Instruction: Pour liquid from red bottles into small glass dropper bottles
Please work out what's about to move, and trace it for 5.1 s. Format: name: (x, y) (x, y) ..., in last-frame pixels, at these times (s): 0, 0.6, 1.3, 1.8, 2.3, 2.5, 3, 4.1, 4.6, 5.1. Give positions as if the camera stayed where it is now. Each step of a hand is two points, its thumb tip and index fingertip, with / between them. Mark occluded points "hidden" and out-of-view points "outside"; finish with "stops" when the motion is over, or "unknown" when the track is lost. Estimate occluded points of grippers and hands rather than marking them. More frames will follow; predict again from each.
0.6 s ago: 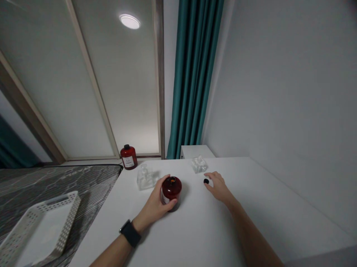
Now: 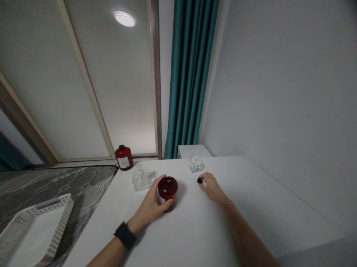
small black screw cap: (200, 180) (186, 187) (185, 184) (182, 182) (172, 170) (168, 176) (164, 179) stops
right hand: (201, 184)/(198, 181) (187, 191)/(183, 187) (186, 182)/(187, 185) (184, 182)/(185, 182) (177, 173)/(175, 170) (174, 178)/(171, 176) (170, 183)/(167, 179) (171, 186)/(172, 171) stops

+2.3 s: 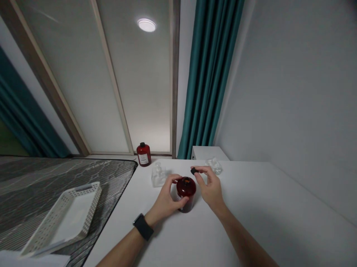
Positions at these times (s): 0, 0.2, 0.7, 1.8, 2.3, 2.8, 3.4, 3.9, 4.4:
small black screw cap: (194, 171) (189, 176) (185, 178) stops
right hand: (196, 173)/(195, 170) (193, 178)/(190, 176) (189, 182)/(186, 179) (190, 186)/(191, 171) (189, 185)/(191, 170) (190, 186)/(191, 171) (190, 186)/(188, 173) (191, 184)/(190, 171) (189, 182)/(188, 170)

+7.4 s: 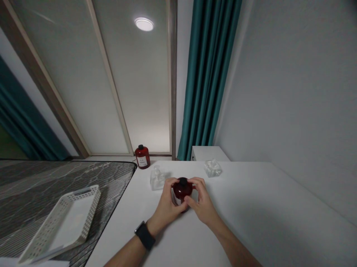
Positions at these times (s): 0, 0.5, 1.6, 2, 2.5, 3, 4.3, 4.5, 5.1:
red bottle with white label: (182, 194) (186, 194) (185, 193) (179, 181) (166, 168) (158, 161) stops
small black screw cap: (183, 181) (187, 180) (186, 179) (179, 168) (166, 156) (157, 150) stops
clear square glass dropper bottle: (157, 179) (157, 179) (160, 183) (162, 191) (162, 193) (161, 192) (167, 189) (172, 189) (189, 184)
left hand: (185, 197)/(180, 182) (179, 192)/(182, 183) (157, 186)/(157, 176) (158, 196)/(158, 184) (158, 200)/(157, 187) (159, 203)/(158, 187) (164, 197)/(164, 185) (171, 196)/(170, 184) (173, 195)/(177, 183)
right hand: (186, 194)/(187, 182) (193, 188)/(189, 180) (187, 190)/(189, 178) (180, 177)/(181, 168) (166, 164)/(168, 157) (158, 157)/(160, 151) (174, 179)/(168, 177) (177, 192)/(173, 182) (192, 188)/(189, 177)

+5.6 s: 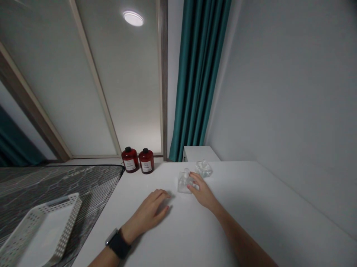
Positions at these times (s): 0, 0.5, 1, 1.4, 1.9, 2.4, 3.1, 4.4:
clear square glass dropper bottle: (185, 183) (185, 182) (185, 182) (186, 179) (183, 168) stops
clear square glass dropper bottle: (204, 169) (204, 169) (203, 169) (203, 170) (203, 171) (194, 179) (171, 204) (174, 203)
white dropper cap with pipette: (205, 162) (205, 162) (204, 162) (204, 163) (204, 164) (195, 170) (171, 195) (174, 195)
left hand: (167, 207)/(173, 199) (168, 208)/(173, 201) (177, 213)/(187, 204) (185, 205)/(193, 196) (184, 191)/(189, 184) (175, 189)/(178, 184) (172, 200)/(174, 193) (172, 210)/(172, 192)
right hand: (188, 185)/(187, 175) (192, 179)/(190, 173) (207, 174)/(206, 170) (201, 172)/(208, 168) (203, 175)/(208, 169) (197, 182)/(201, 174) (179, 214)/(176, 181) (181, 214)/(178, 179)

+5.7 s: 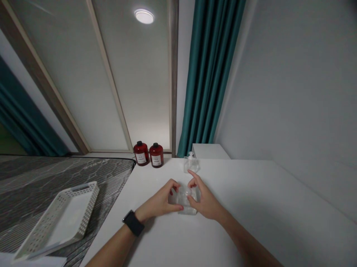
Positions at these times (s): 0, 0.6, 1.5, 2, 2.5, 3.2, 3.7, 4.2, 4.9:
left hand: (182, 208)/(181, 191) (182, 209)/(182, 191) (180, 204)/(180, 183) (180, 205)/(181, 188) (179, 206)/(180, 186) (179, 206)/(181, 191) stops

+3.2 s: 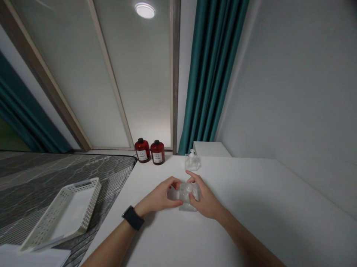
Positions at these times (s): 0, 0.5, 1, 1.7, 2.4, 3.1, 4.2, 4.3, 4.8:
white dropper cap with pipette: (189, 188) (190, 187) (190, 187) (190, 185) (193, 179) (198, 177) (200, 175) (203, 173) (199, 175)
right hand: (191, 195)/(186, 173) (191, 192)/(189, 170) (189, 191)/(190, 168) (188, 192)/(187, 172) (194, 183)/(188, 172) (195, 183)/(193, 170) (199, 177)/(198, 166) stops

